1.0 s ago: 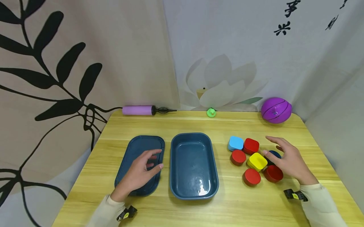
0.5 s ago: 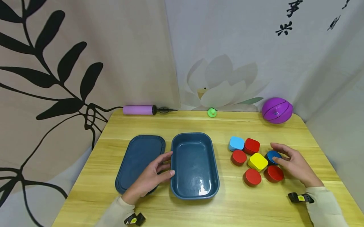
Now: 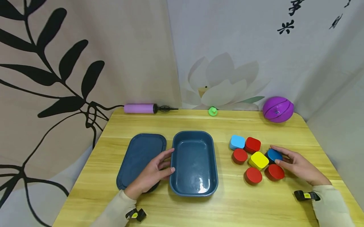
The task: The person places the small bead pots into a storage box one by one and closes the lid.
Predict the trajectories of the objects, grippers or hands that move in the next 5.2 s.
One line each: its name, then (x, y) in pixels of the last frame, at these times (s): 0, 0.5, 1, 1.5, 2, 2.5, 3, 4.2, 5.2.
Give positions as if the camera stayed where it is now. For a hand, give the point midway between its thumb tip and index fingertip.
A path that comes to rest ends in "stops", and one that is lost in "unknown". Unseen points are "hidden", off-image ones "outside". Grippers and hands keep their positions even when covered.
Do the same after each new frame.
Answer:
round blue bead pot: (274, 155) (274, 153) (275, 147) (253, 146) (225, 151) (196, 164) (183, 174) (181, 181) (181, 181)
right hand: (268, 153) (269, 150) (271, 145) (250, 143) (222, 149) (191, 163) (177, 175) (176, 173) (221, 154)

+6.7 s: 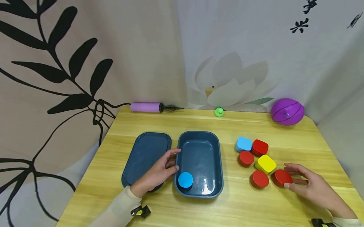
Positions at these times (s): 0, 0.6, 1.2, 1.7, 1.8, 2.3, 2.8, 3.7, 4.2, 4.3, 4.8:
round red bead pot: (282, 178) (283, 178) (283, 165) (256, 153) (249, 153) (221, 160) (205, 171) (201, 181) stops
right hand: (279, 173) (279, 175) (278, 163) (252, 152) (245, 151) (216, 158) (198, 171) (195, 178) (213, 156) (220, 151) (251, 138)

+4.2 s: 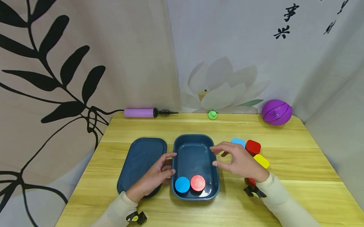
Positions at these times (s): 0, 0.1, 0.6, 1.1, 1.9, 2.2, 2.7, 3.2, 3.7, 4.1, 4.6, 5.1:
square red bead pot: (253, 148) (253, 148) (253, 148) (253, 148) (253, 145) (253, 140) (242, 139) (218, 142) (195, 151) (185, 164) (182, 169) (182, 169)
right hand: (208, 157) (215, 152) (244, 138) (250, 142) (250, 143) (252, 138) (239, 137) (215, 141) (192, 151) (180, 162) (177, 170) (181, 162)

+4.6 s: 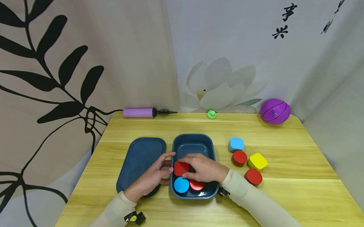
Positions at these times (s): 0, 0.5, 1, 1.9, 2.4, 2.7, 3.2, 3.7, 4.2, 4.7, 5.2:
square yellow bead pot: (258, 162) (258, 162) (258, 162) (258, 162) (257, 162) (257, 161) (258, 158) (248, 149) (228, 146) (208, 152) (196, 162)
right hand: (177, 169) (181, 161) (204, 148) (250, 151) (253, 159) (253, 158) (255, 157) (245, 148) (225, 146) (204, 152) (192, 162)

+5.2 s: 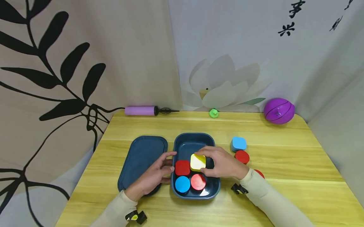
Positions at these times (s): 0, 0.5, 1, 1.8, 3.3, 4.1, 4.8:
right hand: (194, 162) (193, 168) (192, 169) (201, 153) (242, 148) (237, 142) (238, 140)

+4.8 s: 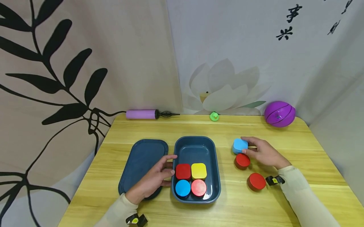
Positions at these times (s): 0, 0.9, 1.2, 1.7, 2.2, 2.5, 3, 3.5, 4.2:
square light blue bead pot: (240, 146) (228, 137) (218, 139) (198, 144) (187, 152) (185, 155) stops
right hand: (238, 143) (226, 136) (216, 137) (196, 143) (185, 150) (182, 154) (181, 156) (188, 149) (220, 144)

